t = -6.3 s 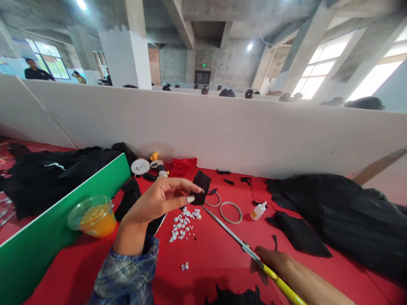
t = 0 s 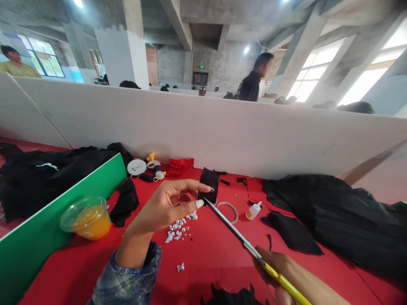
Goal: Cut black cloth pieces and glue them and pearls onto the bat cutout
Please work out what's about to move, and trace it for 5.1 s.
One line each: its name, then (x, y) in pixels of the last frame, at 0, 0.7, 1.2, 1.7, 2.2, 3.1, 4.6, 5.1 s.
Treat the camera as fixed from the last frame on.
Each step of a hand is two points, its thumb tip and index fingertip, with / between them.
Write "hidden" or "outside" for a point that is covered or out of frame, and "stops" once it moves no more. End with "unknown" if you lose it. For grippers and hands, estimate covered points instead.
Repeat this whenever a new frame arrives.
large scissors with yellow and red handles: hidden (252, 248) (252, 246) (251, 247) (247, 248) (248, 250) (230, 262) (233, 263)
small black cloth piece: (209, 186) (208, 181) (207, 181) (203, 180) (209, 186) (208, 186) (217, 199) (221, 203)
left hand: (202, 202)/(209, 192) (204, 199)/(209, 186) (206, 199)/(208, 185) (201, 196)/(205, 182) (204, 203)/(210, 187) (204, 202)/(208, 185) (210, 214)/(218, 196) (214, 218)/(223, 201)

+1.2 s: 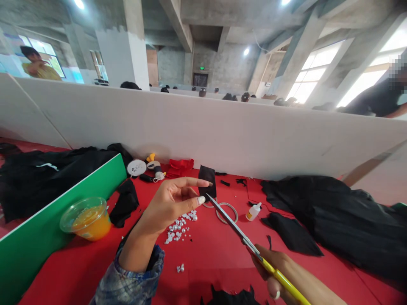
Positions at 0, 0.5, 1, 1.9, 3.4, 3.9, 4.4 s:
large scissors with yellow and red handles: (252, 247) (250, 248) (246, 249) (248, 251) (230, 263) (232, 264) (235, 265)
small black cloth piece: (207, 182) (203, 180) (209, 187) (208, 187) (216, 199) (221, 204) (225, 211)
left hand: (206, 199)/(208, 185) (201, 197)/(205, 183) (204, 204)/(210, 188) (203, 203)/(208, 186) (210, 215)/(217, 196) (214, 219)/(223, 202) (218, 227)/(231, 209)
right hand: (262, 273)/(252, 273) outside/(240, 258) outside/(241, 265) outside/(237, 262) outside/(214, 255) outside/(220, 280) outside/(225, 286)

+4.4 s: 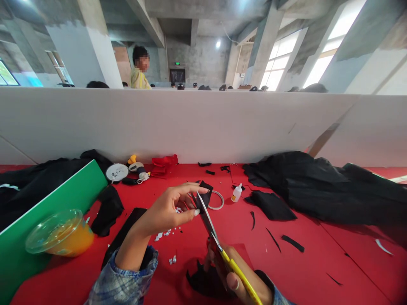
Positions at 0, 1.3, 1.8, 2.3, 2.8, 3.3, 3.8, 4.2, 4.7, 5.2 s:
large scissors with yellow and red handles: (218, 243) (223, 239) (223, 238) (224, 237) (223, 237) (222, 236) (220, 237) stops
small black cloth piece: (203, 196) (210, 196) (210, 195) (210, 195) (211, 195) (210, 193) (204, 199) stops
left hand: (197, 212)/(208, 193) (206, 211)/(214, 185) (207, 210)/(213, 180) (206, 210)/(212, 180) (206, 211)/(212, 179) (202, 201)/(199, 177) (201, 200)/(197, 208) stops
right hand: (232, 280)/(212, 265) (229, 264)/(212, 254) (230, 261)/(218, 261) (234, 258)/(222, 262) (230, 257)/(223, 261) (227, 261)/(223, 258) (227, 262)/(223, 263) stops

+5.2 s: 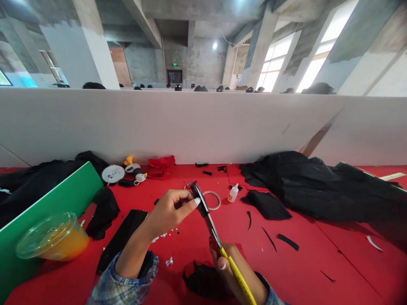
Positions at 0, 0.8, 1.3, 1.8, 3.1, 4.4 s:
large scissors with yellow and red handles: (216, 239) (217, 239) (216, 239) (218, 238) (243, 226) (299, 190)
small black cloth piece: (200, 200) (200, 199) (201, 197) (201, 194) (184, 201) (226, 202)
left hand: (198, 200)/(192, 211) (195, 193)/(191, 200) (195, 193)/(191, 203) (197, 192)/(193, 202) (177, 190)/(170, 199) (223, 212)/(211, 204)
right hand: (223, 261)/(219, 264) (222, 262)/(220, 266) (222, 262)/(219, 267) (222, 258)/(219, 265) (234, 235)/(224, 232) (241, 192)/(257, 199)

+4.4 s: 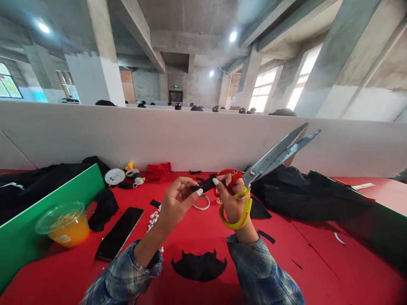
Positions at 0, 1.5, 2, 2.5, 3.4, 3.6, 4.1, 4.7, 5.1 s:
large scissors with yellow and red handles: (251, 175) (241, 174) (218, 208) (215, 216) (209, 230) stops
small black cloth piece: (205, 186) (200, 192) (175, 175) (176, 178) (187, 183) stops
left hand: (201, 190)/(194, 187) (206, 199)/(199, 190) (180, 177)/(175, 168) (181, 178)/(176, 166) (190, 184)/(182, 175) (190, 185)/(183, 177) (190, 185)/(184, 179) stops
right hand: (215, 179)/(227, 185) (209, 185)/(219, 188) (215, 231)/(206, 208) unknown

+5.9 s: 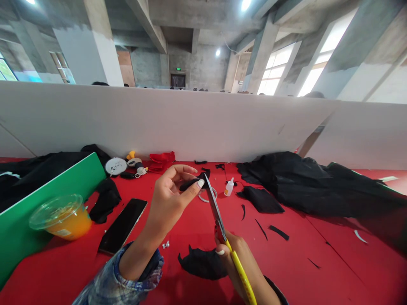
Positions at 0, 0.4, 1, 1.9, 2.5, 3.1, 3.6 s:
large scissors with yellow and red handles: (223, 232) (223, 232) (222, 235) (227, 228) (214, 235) (214, 231) (222, 227)
small black cloth piece: (196, 180) (196, 181) (193, 182) (196, 170) (198, 172) (200, 172) (210, 181)
left hand: (203, 180)/(194, 173) (203, 180)/(195, 173) (192, 169)/(197, 167) (193, 171)/(191, 169) (192, 171)/(190, 169) (193, 174)/(195, 172) (207, 183)/(200, 176)
right hand: (218, 245)/(223, 254) (220, 247)/(224, 256) (219, 248)/(222, 259) (250, 257)/(211, 254) (250, 249)/(204, 283) (243, 245)/(202, 273) (245, 241)/(210, 255)

